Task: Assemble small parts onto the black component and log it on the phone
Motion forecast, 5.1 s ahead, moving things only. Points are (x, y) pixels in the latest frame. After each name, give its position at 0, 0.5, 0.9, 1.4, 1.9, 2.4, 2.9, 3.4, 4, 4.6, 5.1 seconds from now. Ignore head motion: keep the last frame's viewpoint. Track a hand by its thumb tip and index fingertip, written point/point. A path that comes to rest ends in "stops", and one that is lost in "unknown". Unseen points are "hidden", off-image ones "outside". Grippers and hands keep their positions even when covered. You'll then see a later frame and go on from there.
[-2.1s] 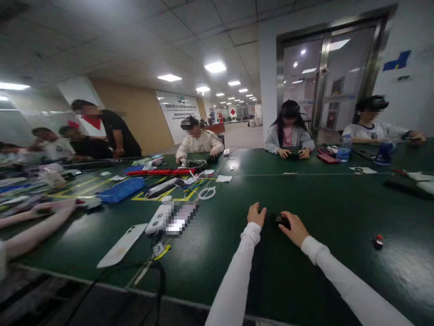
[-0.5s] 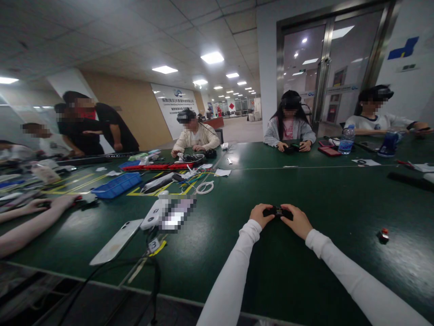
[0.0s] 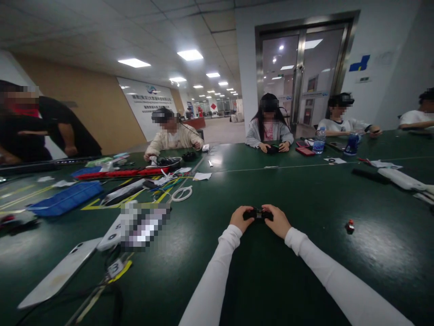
left hand: (252, 220)/(253, 209) (253, 217)/(253, 208) (259, 219)/(252, 203) (257, 212)/(259, 215) stops
right hand: (268, 220)/(262, 207) (265, 218)/(261, 207) (268, 217)/(263, 209) (266, 219)/(259, 215) (262, 217)/(260, 210) (262, 218)/(261, 215) (263, 219)/(261, 216) (262, 220)/(260, 216) (262, 219)/(259, 216) (262, 217)/(260, 214) (264, 213)/(263, 209)

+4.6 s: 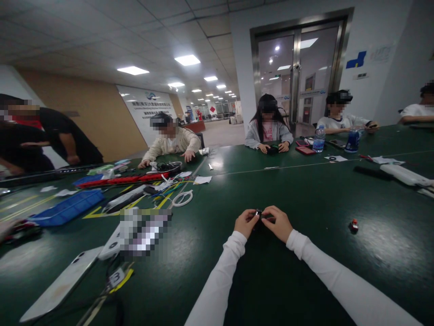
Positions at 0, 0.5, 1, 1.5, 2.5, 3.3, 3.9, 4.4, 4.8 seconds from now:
black plastic component: (258, 217) (258, 219) (257, 218) (257, 219) (256, 220) (196, 228) (173, 248) (180, 252) (182, 251)
small metal part: hidden hidden (267, 209) (270, 208) (274, 204) (274, 205) (220, 228) (184, 240) (185, 239)
left hand: (259, 217)/(257, 213) (258, 215)/(257, 212) (256, 214)/(256, 212) (256, 213)/(256, 211) (255, 213)/(256, 211) (194, 222)/(195, 220) (169, 239)/(168, 239) (179, 241)/(179, 240) (180, 241)/(180, 240)
right hand: (264, 219)/(262, 217) (266, 215)/(265, 211) (271, 210)/(268, 207) (273, 208)/(273, 206) (278, 205)/(277, 204) (278, 206)/(277, 205) (220, 229)/(222, 224) (186, 243)/(186, 238) (186, 245)/(184, 241)

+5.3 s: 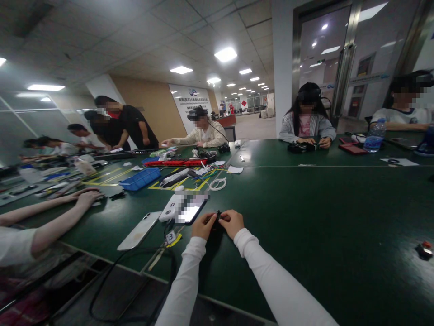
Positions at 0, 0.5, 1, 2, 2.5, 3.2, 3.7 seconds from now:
black plastic component: (217, 224) (217, 223) (217, 223) (217, 214) (217, 215) (215, 217) (214, 217)
right hand: (221, 220)/(220, 217) (221, 219)/(220, 217) (221, 220)/(219, 216) (224, 217)/(224, 208) (225, 217)/(223, 215) (222, 219)/(219, 210) (250, 211)/(247, 203)

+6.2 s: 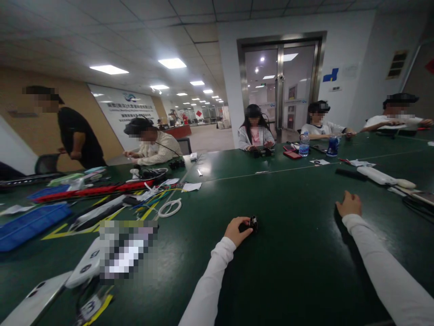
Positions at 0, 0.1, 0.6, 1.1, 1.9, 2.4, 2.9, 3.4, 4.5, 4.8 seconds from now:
left hand: (251, 230)/(251, 220) (251, 230)/(251, 220) (253, 232)/(252, 218) (255, 235)/(249, 213) (257, 241)/(252, 214) (256, 241)/(253, 213) (256, 240)/(254, 219) (257, 239)/(256, 219) (257, 236)/(253, 215) (257, 234)/(252, 214)

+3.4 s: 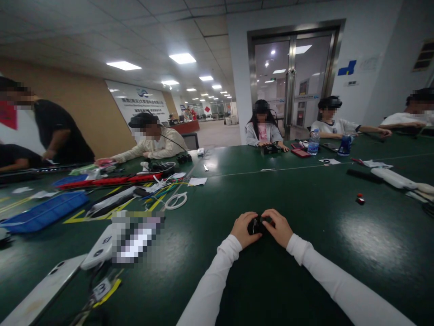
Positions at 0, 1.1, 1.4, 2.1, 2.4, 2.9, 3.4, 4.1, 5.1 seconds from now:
black plastic component: (256, 225) (254, 225) (253, 223) (312, 202) (340, 202) (307, 204) (205, 228) (175, 239) (186, 236)
left hand: (260, 237)/(259, 217) (260, 234)/(257, 213) (260, 232)/(255, 212) (261, 231)/(256, 210) (259, 228)/(255, 208) (256, 221)/(253, 208) (205, 221)/(206, 221) (173, 236)/(175, 232) (186, 238)/(186, 229)
right hand: (266, 223)/(262, 219) (278, 209)/(278, 206) (273, 214)/(271, 212) (312, 206)/(312, 204) (339, 205)/(341, 203) (309, 205)/(309, 202) (213, 232)/(212, 225) (189, 238)/(189, 235) (194, 236)/(191, 231)

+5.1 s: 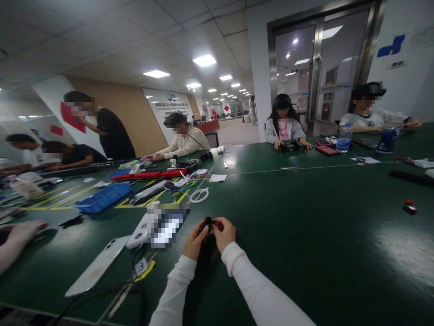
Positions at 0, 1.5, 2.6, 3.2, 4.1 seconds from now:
black plastic component: (208, 225) (201, 223) (277, 217) (278, 223) (280, 220)
left hand: (209, 227)/(208, 219) (205, 221)/(201, 215) (276, 221)/(275, 211) (281, 232)/(279, 216) (281, 229)/(278, 214)
right hand: (215, 227)/(213, 222) (225, 228)/(221, 218) (293, 220)/(287, 212) (292, 225)/(286, 216) (293, 225)/(287, 216)

